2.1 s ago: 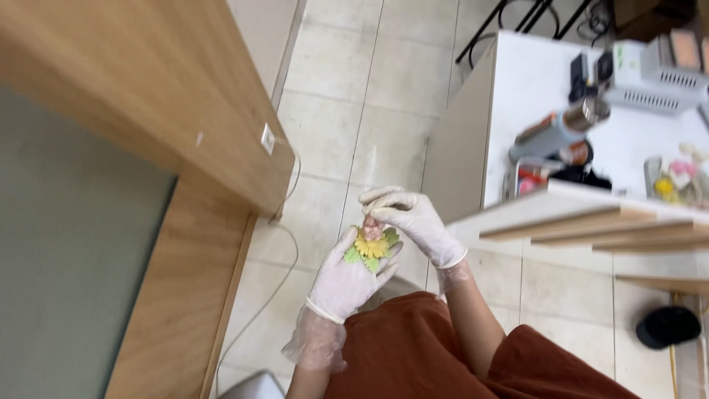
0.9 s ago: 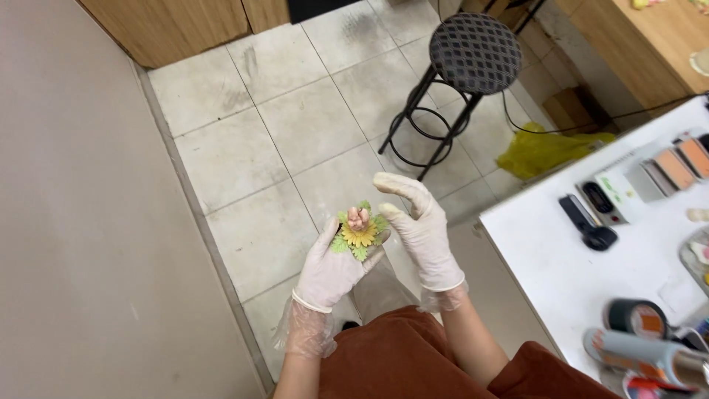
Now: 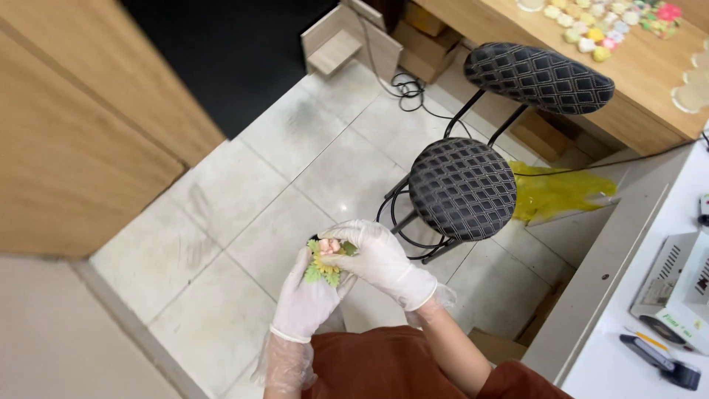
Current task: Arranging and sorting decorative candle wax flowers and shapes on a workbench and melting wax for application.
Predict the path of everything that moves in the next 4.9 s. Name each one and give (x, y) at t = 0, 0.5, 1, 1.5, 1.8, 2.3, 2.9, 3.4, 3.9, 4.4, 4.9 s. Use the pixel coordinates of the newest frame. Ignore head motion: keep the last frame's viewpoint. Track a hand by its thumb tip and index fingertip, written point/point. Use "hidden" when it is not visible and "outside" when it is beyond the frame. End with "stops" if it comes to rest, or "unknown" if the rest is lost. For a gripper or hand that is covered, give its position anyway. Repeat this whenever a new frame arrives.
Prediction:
yellow sunflower wax figurine with green leaves: (328, 257) (351, 73) outside outside outside outside (627, 35) (628, 32) (632, 29) (646, 26) (646, 26)
left hand: (305, 252)/(329, 243) (337, 89)/(357, 92) (385, 11)/(402, 23) outside outside outside outside outside/(614, 4) outside/(615, 3) outside/(615, 5) outside/(609, 9)
right hand: (324, 263)/(324, 239) (345, 84)/(350, 78) (394, 7)/(400, 4) outside outside outside (612, 53)/(616, 55) (613, 47)/(617, 48) (617, 45)/(621, 46) (665, 48)/(661, 55) (612, 78)/(606, 83)

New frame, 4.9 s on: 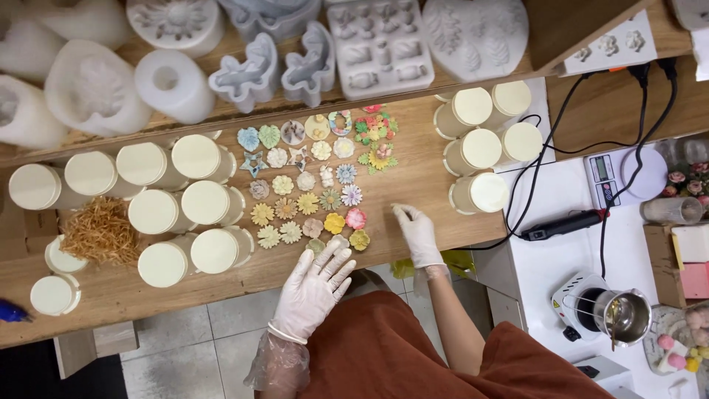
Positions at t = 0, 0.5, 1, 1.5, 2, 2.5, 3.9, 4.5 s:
left hand: (305, 253)/(336, 243) (213, 327)/(247, 308) outside outside outside outside outside outside
right hand: (395, 210)/(394, 206) (341, 201)/(338, 193) outside outside outside outside outside outside

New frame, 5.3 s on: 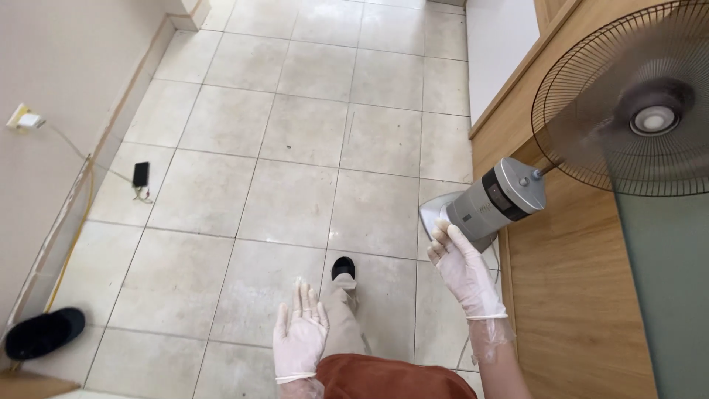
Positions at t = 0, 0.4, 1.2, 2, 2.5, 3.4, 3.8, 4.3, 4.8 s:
left hand: (282, 304)/(298, 283) (288, 132)/(303, 123) (386, 37)/(399, 34) outside outside outside outside outside outside
right hand: (454, 230)/(440, 225) (445, 137)/(436, 137) (486, 22)/(480, 24) outside outside outside outside outside outside

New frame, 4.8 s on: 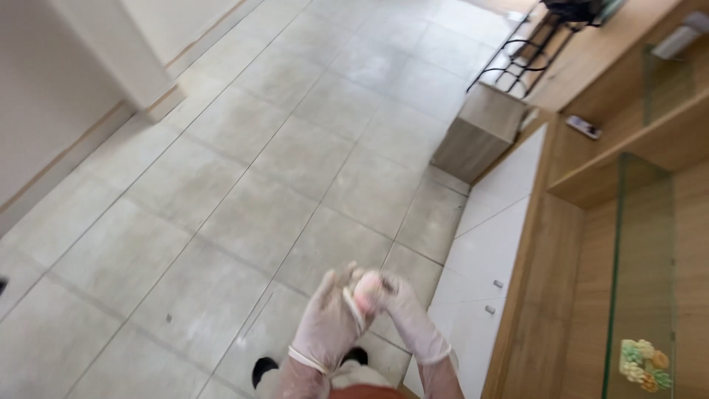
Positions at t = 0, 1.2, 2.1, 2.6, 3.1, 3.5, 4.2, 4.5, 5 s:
pink heart candle on white base: (367, 294) (103, 239) outside outside hidden hidden hidden hidden hidden
left hand: (328, 283)/(355, 267) (16, 314)/(42, 271) outside unknown
right hand: (363, 296)/(354, 282) (41, 212)/(30, 235) outside unknown

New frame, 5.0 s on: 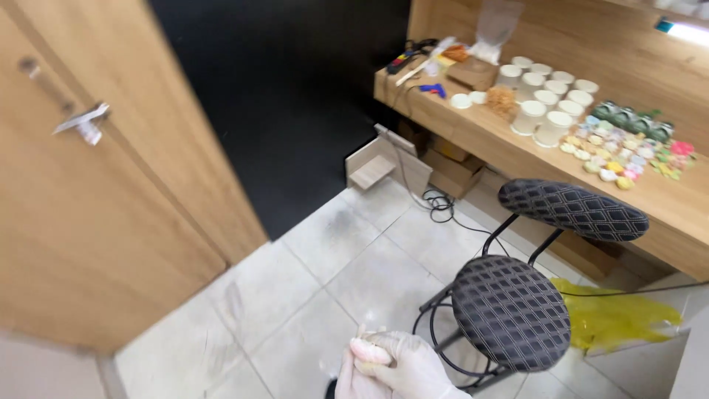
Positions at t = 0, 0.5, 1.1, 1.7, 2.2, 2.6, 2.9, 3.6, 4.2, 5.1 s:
pink heart candle on white base: (370, 354) (366, 216) (458, 123) (552, 59) (620, 68) (702, 111) outside outside stops
left hand: (344, 350)/(367, 328) (357, 245)/(380, 244) (434, 162)/(454, 172) (531, 99)/(548, 114) (583, 106)/(607, 124) (649, 126)/(657, 149) (652, 153)/(655, 178) (653, 160)/(653, 184) (652, 159)/(650, 184) (642, 164)/(643, 189)
right hand: (359, 367)/(359, 342) (363, 227)/(368, 228) (447, 138)/(450, 142) (524, 100)/(561, 99) (594, 103)/(633, 126) (669, 146)/(702, 162) outside (692, 174)/outside (692, 180)/outside (696, 190)/outside

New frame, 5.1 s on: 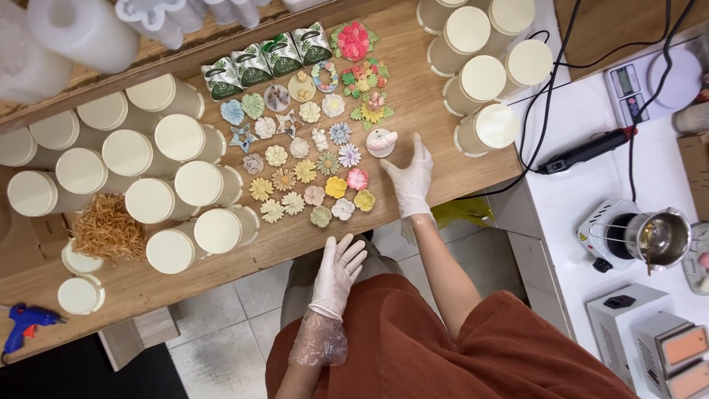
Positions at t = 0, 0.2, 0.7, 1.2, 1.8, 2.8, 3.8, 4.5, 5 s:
left hand: (326, 239)/(352, 235) (320, 250)/(348, 243) (220, 334)/(256, 307) outside outside outside outside outside outside
right hand: (380, 165)/(416, 134) (395, 195)/(430, 170) (352, 201)/(376, 178) outside outside outside outside outside outside

